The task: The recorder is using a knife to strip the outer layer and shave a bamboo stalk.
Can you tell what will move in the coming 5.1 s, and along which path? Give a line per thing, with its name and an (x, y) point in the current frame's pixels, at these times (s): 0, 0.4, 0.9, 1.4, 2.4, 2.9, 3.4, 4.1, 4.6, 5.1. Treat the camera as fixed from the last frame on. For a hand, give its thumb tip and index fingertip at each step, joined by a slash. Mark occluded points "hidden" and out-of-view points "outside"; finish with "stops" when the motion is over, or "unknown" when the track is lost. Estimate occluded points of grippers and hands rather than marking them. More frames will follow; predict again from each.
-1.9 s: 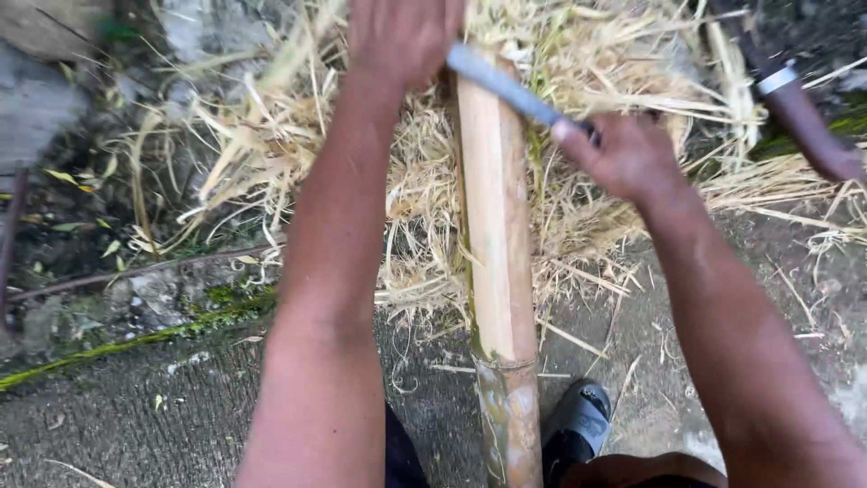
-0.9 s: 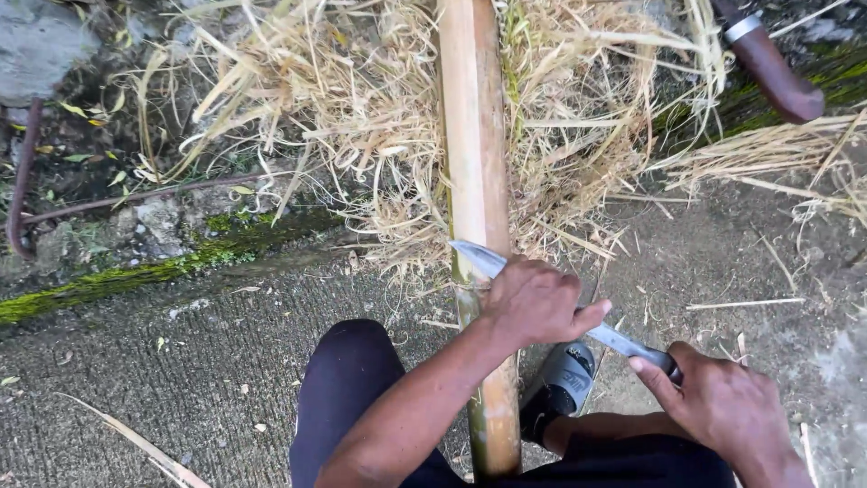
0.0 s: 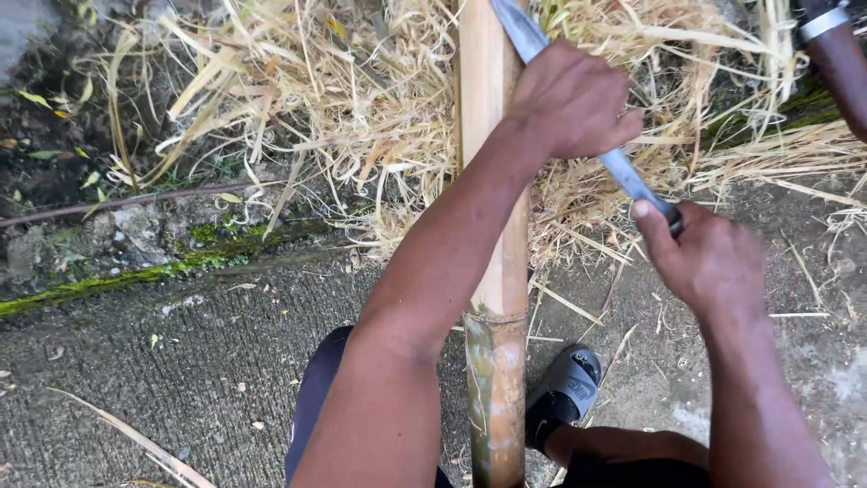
steel knife with dark handle: (612, 160) (524, 259) (479, 227) (510, 43) (488, 170) (562, 32) (535, 34) (486, 229) (492, 271) (495, 243)
left hand: (640, 112)/(593, 115) (539, 214)/(525, 180) (481, 180)/(455, 178) outside/(465, 1) outside/(729, 467) (651, 188)/(643, 126) outside (449, 191)/(417, 204) (450, 222)/(410, 238) (456, 211)/(426, 209)
right hand: (642, 211)/(680, 248) (567, 288)/(601, 308) (522, 265)/(563, 280) (541, 78)/(590, 113) (536, 232)/(563, 246) (553, 101)/(586, 152) (563, 95)/(584, 142) (532, 267)/(570, 288) (538, 299)/(576, 307) (541, 270)/(577, 270)

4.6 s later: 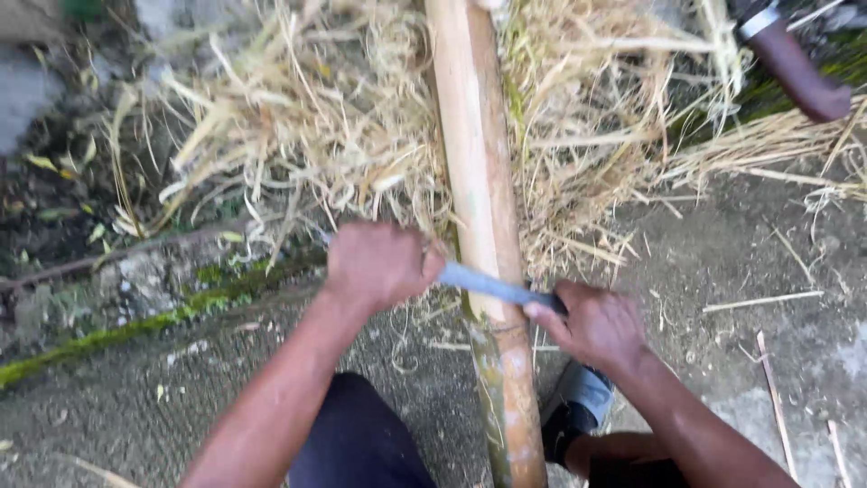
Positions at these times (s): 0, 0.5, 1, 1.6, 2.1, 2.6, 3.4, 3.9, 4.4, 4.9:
steel knife with dark handle: (477, 282) (478, 253) (480, 218) (463, 67) (466, 34) outside (491, 80) outside outside (498, 171)
left hand: (427, 237)/(389, 258) (433, 225)/(403, 225) (432, 189)/(394, 207) (400, 25)/(361, 59) (397, 2)/(365, 28) outside (412, 36)/(382, 73) outside outside (430, 135)/(405, 165)
right hand: (528, 305)/(568, 309) (528, 275)/(564, 270) (533, 250)/(572, 258) (522, 89)/(574, 110) (525, 61)/(579, 68) outside (543, 92)/(607, 94) outside (531, 3)/(591, 4) (546, 192)/(597, 198)

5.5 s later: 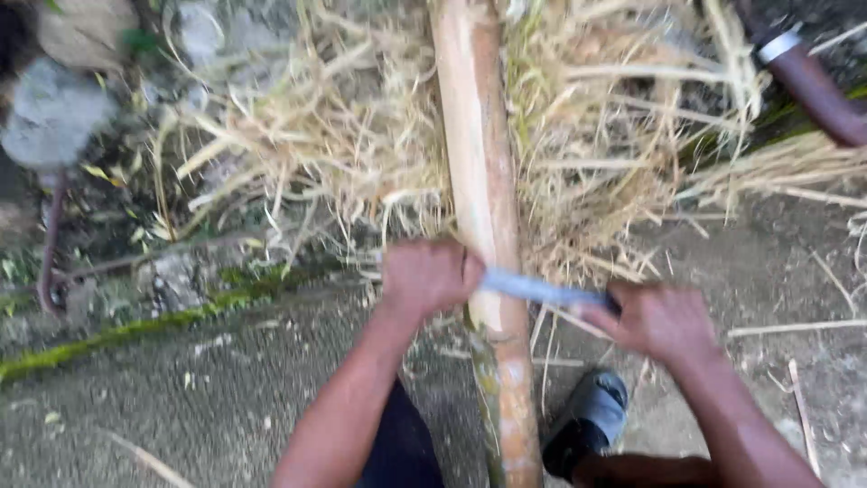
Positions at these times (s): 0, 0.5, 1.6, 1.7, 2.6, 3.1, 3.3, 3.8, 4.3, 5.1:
steel knife with dark handle: (528, 287) (506, 140) (521, 330) (517, 292) (515, 276) (516, 270) (517, 285) (482, 297) (478, 302) (484, 307)
left hand: (468, 244)/(443, 265) (465, 90)/(429, 120) (444, 293)/(433, 308) (441, 274)/(425, 294) (449, 245)/(436, 262) (456, 230)/(438, 253) (458, 249)/(436, 270) (442, 272)/(400, 294) (424, 279)/(387, 303) (427, 278)/(396, 294)
right hand: (576, 310)/(627, 315) (551, 167)/(590, 180) (547, 341)/(602, 339) (539, 314)/(598, 312) (544, 298)/(589, 299) (529, 286)/(574, 286) (522, 303)/(566, 304) (512, 318)/(553, 302) (524, 323)/(564, 320) (527, 329)/(570, 328)

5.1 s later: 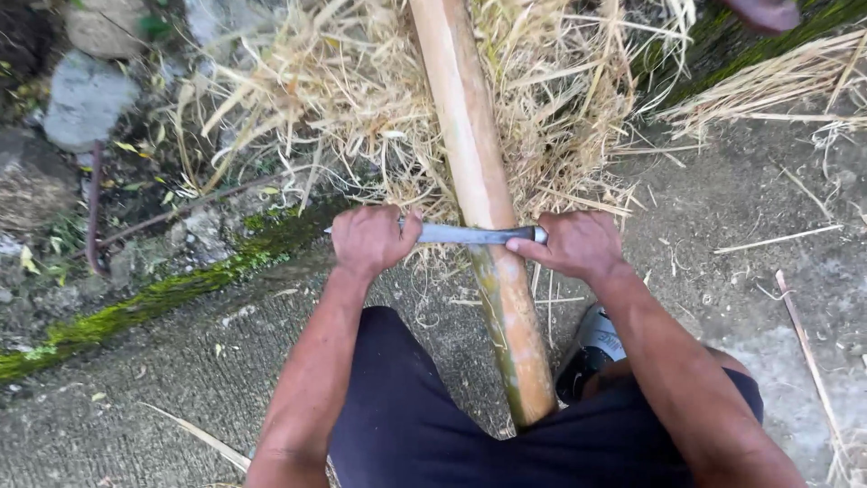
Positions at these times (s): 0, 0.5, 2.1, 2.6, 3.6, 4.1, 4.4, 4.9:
steel knife with dark handle: (469, 236) (465, 214) hidden (455, 143) (442, 28) (447, 0) (468, 121) (483, 249)
left hand: (415, 213)/(390, 235) (407, 197)/(381, 217) outside (390, 117)/(369, 149) (370, 5)/(343, 33) outside (404, 96)/(377, 125) (421, 220)/(398, 235)
right hand: (508, 248)/(550, 250) (509, 233)/(546, 226) outside (496, 155)/(548, 162) (490, 40)/(546, 49) unknown

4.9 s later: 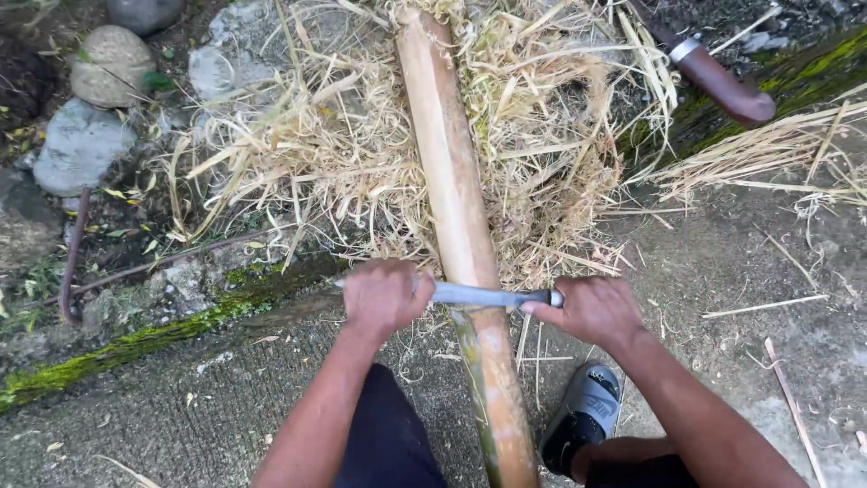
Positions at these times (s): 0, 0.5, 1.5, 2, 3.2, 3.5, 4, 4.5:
steel knife with dark handle: (485, 297) (459, 232) (453, 52) (469, 215) (465, 66) (476, 169) (482, 266) (475, 277)
left hand: (424, 267)/(400, 280) (401, 212)/(373, 228) (390, 27)/(372, 58) (400, 189)/(376, 218) unknown
right hand: (525, 306)/(568, 310) (507, 264)/(554, 268) unknown

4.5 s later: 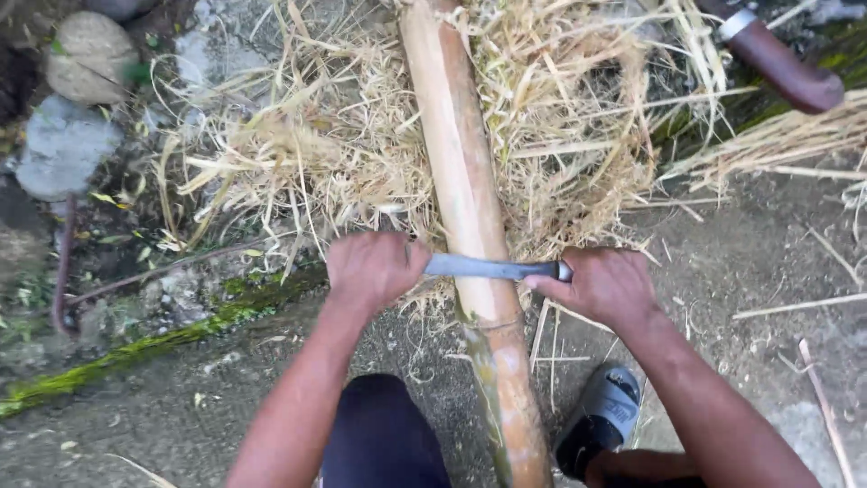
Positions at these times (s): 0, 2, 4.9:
steel knife with dark handle: (485, 268) hidden (456, 6)

